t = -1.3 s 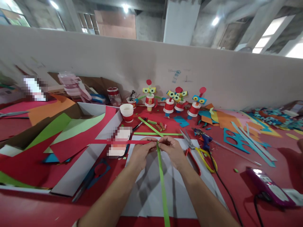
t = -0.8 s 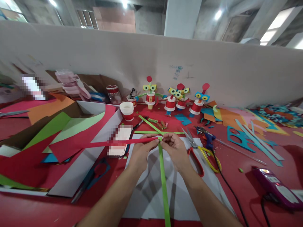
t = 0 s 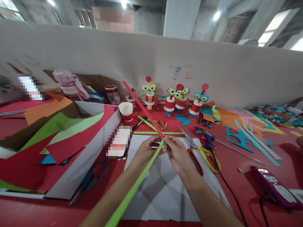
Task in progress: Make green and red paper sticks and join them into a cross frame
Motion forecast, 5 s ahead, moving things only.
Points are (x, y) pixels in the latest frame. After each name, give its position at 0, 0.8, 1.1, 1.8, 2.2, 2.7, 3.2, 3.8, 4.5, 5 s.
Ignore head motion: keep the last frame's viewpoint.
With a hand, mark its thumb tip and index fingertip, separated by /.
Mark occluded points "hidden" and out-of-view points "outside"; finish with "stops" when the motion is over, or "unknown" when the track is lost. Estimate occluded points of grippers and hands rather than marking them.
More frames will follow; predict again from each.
green paper strip: (141, 179) (122, 126) (130, 126) (126, 132) (127, 131) (133, 121) (152, 106) (161, 111) (163, 108) (162, 111)
red paper strip: (143, 108) (173, 114) (174, 113) (168, 99) (111, 180) (123, 183) (128, 178) (107, 138) (114, 138) (118, 137)
left hand: (167, 149)/(165, 138) (158, 137)/(157, 140) (157, 136)/(155, 139) (158, 143)/(155, 143) (157, 141)/(152, 142) (159, 140)/(152, 137) (165, 146)/(163, 138) (158, 138)/(158, 143) (160, 140)/(159, 142) (161, 141)/(160, 142)
right hand: (165, 137)/(165, 138) (160, 142)/(161, 143) (160, 142)/(162, 143) (158, 144)/(159, 143) (161, 146)/(155, 143) (158, 143)/(159, 142) (164, 138)/(164, 135) (160, 141)/(161, 140) stops

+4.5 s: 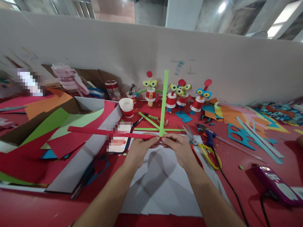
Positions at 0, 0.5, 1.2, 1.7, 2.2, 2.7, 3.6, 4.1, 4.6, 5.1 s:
green paper strip: (164, 103) (163, 107) (183, 162) (165, 180) (164, 180) (166, 180) (156, 180) (125, 169) (119, 133) (126, 129)
red paper strip: (114, 134) (117, 133) (120, 134) (119, 136) (115, 138) (117, 140) (120, 137) (152, 106) (162, 115) (166, 119)
left hand: (161, 137)/(160, 138) (161, 137)/(161, 138) (160, 140)/(157, 139) (161, 139)/(158, 138) (161, 138)/(156, 135) (160, 137)/(154, 134) (161, 139)/(157, 141) (167, 142)/(166, 133) (158, 137)/(157, 141) (159, 139)/(158, 141)
right hand: (161, 138)/(162, 138) (162, 139)/(162, 137) (162, 140)/(163, 139) (162, 141)/(162, 138) (160, 140)/(163, 135) (160, 138)/(160, 141) (160, 142)/(160, 144) (168, 133)/(169, 137) (161, 138)/(162, 139) (160, 141)/(162, 141)

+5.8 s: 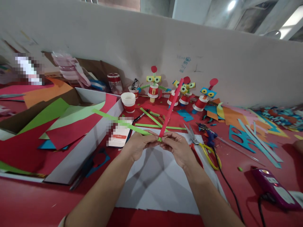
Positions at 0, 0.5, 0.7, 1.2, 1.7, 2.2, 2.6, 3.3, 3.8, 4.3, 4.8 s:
green paper strip: (125, 124) (124, 126) (123, 125) (123, 126) (118, 129) (124, 131) (122, 134) (115, 132) (125, 126) (140, 125) (165, 106)
red paper strip: (172, 107) (170, 121) (174, 150) (158, 180) (158, 176) (162, 176) (158, 174) (159, 174) (156, 173) (146, 175) (101, 151)
left hand: (160, 138)/(159, 138) (161, 136)/(158, 137) (162, 138)/(159, 138) (162, 137)/(160, 137) (162, 133)/(160, 132) (163, 132)/(159, 135) (165, 134)/(163, 134) (165, 134)/(161, 133) (166, 136)/(162, 138) (165, 140)/(163, 144) (172, 146)/(172, 140)
right hand: (161, 138)/(162, 137) (162, 137)/(163, 138) (163, 136)/(163, 139) (161, 138)/(162, 137) (163, 136)/(164, 142) (163, 137)/(163, 142) (165, 138)/(166, 140) (166, 136)/(164, 136) (165, 138)/(165, 145) (166, 133)/(166, 145) (174, 131)/(175, 137)

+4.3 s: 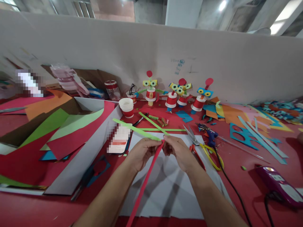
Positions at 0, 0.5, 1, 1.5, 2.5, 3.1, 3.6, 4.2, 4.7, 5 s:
green paper strip: (137, 131) (161, 110) (176, 103) (186, 115) (198, 116) (117, 187) (118, 179) (118, 147) (119, 138) (118, 136)
red paper strip: (146, 181) (99, 159) (125, 122) (137, 114) (138, 120) (137, 114) (141, 117) (158, 107) (160, 113) (161, 111)
left hand: (163, 143)/(161, 148) (170, 150)/(170, 143) (160, 136)/(160, 140) (161, 138)/(160, 141) (158, 137)/(158, 139) (157, 138)/(155, 142) (159, 139)/(157, 140) stops
right hand: (163, 137)/(165, 149) (171, 134)/(173, 140) (163, 136)/(162, 142) (161, 138)/(162, 140) (159, 139)/(160, 141) (158, 142)/(154, 137) (159, 140)/(159, 136) (163, 138)/(166, 135) (164, 136)/(163, 140) (160, 138)/(161, 146)

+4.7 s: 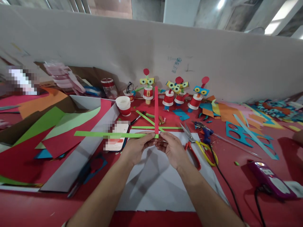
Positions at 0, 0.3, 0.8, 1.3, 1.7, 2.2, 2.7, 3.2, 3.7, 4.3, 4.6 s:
green paper strip: (115, 135) (115, 134) (114, 131) (115, 131) (115, 131) (120, 132) (123, 131) (117, 130) (120, 131) (118, 132) (118, 134)
red paper strip: (156, 111) (157, 109) (159, 115) (160, 114) (162, 121) (164, 119) (160, 115) (160, 105) (163, 104) (170, 182) (157, 179)
left hand: (157, 134)/(155, 134) (157, 135)/(155, 135) (158, 134)/(154, 145) (157, 135)/(153, 144) (158, 135)/(155, 144) (158, 136)/(154, 143) (157, 135)/(154, 136) stops
right hand: (160, 133)/(160, 137) (156, 135)/(158, 143) (158, 133)/(158, 142) (159, 133)/(159, 142) (161, 133)/(161, 142) (161, 132)/(161, 142) (159, 133)/(161, 142) (157, 136)/(159, 135) (157, 138)/(160, 136) (158, 137)/(160, 138) (157, 137)/(160, 135)

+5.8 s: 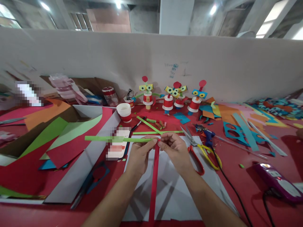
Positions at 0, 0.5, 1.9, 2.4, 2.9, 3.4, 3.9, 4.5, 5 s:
green paper strip: (120, 139) (121, 136) (170, 112) (184, 115) (196, 128) (195, 130) (188, 126) (186, 117) (160, 114)
red paper strip: (154, 183) (157, 180) (122, 133) (138, 123) (144, 114) (142, 114) (142, 115) (144, 119) (152, 118)

